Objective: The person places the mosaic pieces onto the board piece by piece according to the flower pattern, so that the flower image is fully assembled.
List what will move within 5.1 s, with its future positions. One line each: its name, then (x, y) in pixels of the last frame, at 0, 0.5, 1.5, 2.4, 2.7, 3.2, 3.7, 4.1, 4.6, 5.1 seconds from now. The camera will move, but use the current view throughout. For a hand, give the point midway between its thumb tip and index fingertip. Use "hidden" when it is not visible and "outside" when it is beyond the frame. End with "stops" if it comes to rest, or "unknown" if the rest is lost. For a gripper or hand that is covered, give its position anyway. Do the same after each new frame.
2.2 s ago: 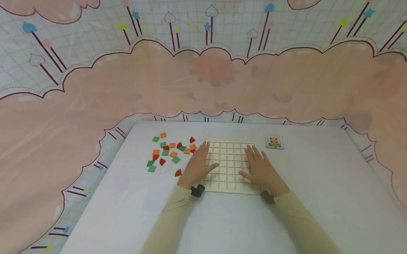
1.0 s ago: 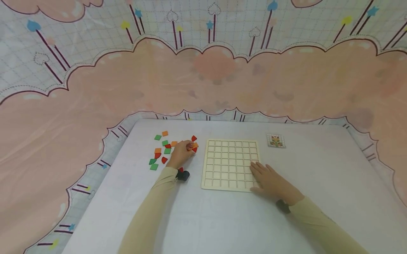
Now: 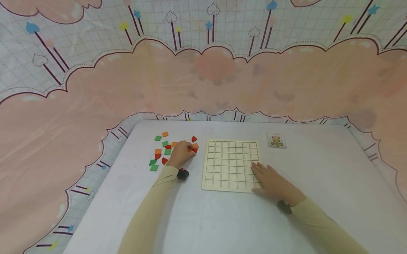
small red triangle tile: (195, 151) (197, 151) (200, 152) (201, 152) (201, 151) (212, 144) (227, 146) (232, 148) stops
left hand: (192, 151) (194, 152) (197, 153) (198, 153) (197, 152) (208, 144) (223, 146) (228, 148) stops

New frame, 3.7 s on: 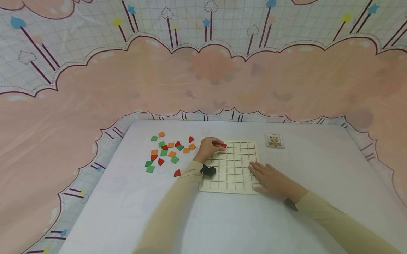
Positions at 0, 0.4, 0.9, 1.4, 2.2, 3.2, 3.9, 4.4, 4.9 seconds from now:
left hand: (220, 146) (225, 149) (225, 149) (225, 148) (225, 148) (194, 134) (187, 139) (190, 139) (191, 139)

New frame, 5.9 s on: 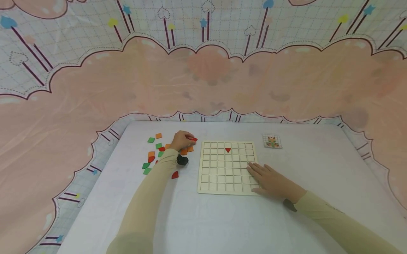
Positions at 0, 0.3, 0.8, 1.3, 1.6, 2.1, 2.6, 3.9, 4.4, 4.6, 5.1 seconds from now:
red quarter-circle tile: (194, 140) (194, 140) (194, 141) (194, 141) (194, 141) (205, 142) (219, 148) stops
left hand: (191, 141) (190, 141) (189, 142) (190, 142) (190, 142) (202, 143) (214, 149) (216, 151) (195, 142) (185, 142) (172, 144)

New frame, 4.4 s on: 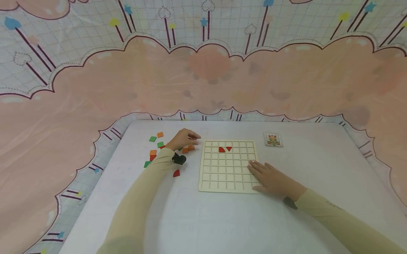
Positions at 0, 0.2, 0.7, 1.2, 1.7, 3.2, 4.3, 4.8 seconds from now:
red quarter-circle tile: (177, 144) (177, 144) (177, 144) (178, 142) (181, 139) (190, 140) (197, 142) (198, 141)
left hand: (196, 141) (186, 141) (173, 143) (174, 143) (177, 140) (186, 141) (190, 143) (195, 143)

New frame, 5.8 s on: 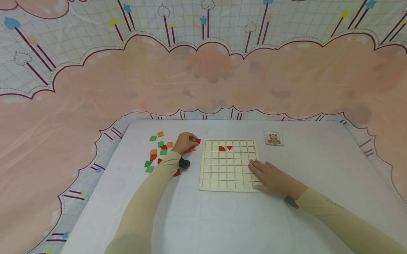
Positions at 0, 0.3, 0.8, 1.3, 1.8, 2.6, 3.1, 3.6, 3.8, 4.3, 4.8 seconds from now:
red quarter-circle tile: (198, 141) (198, 142) (198, 141) (198, 140) (209, 139) (233, 145) (237, 147) stops
left hand: (194, 142) (194, 142) (194, 142) (194, 141) (205, 141) (229, 146) (232, 148) (230, 150) (230, 151) (229, 151) (218, 142)

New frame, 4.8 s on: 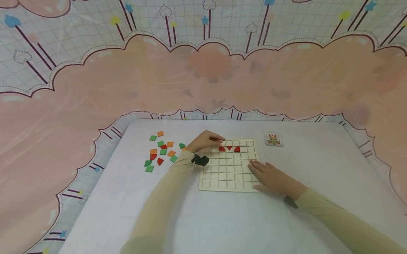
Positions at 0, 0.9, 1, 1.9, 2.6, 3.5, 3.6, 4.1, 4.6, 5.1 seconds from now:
orange square tile: (185, 150) (185, 150) (185, 150) (185, 150) (185, 151) (208, 149) (212, 150) (221, 153) stops
left hand: (218, 142) (182, 146) (181, 147) (180, 151) (180, 152) (203, 150) (208, 151) (216, 154) (215, 154) (207, 148)

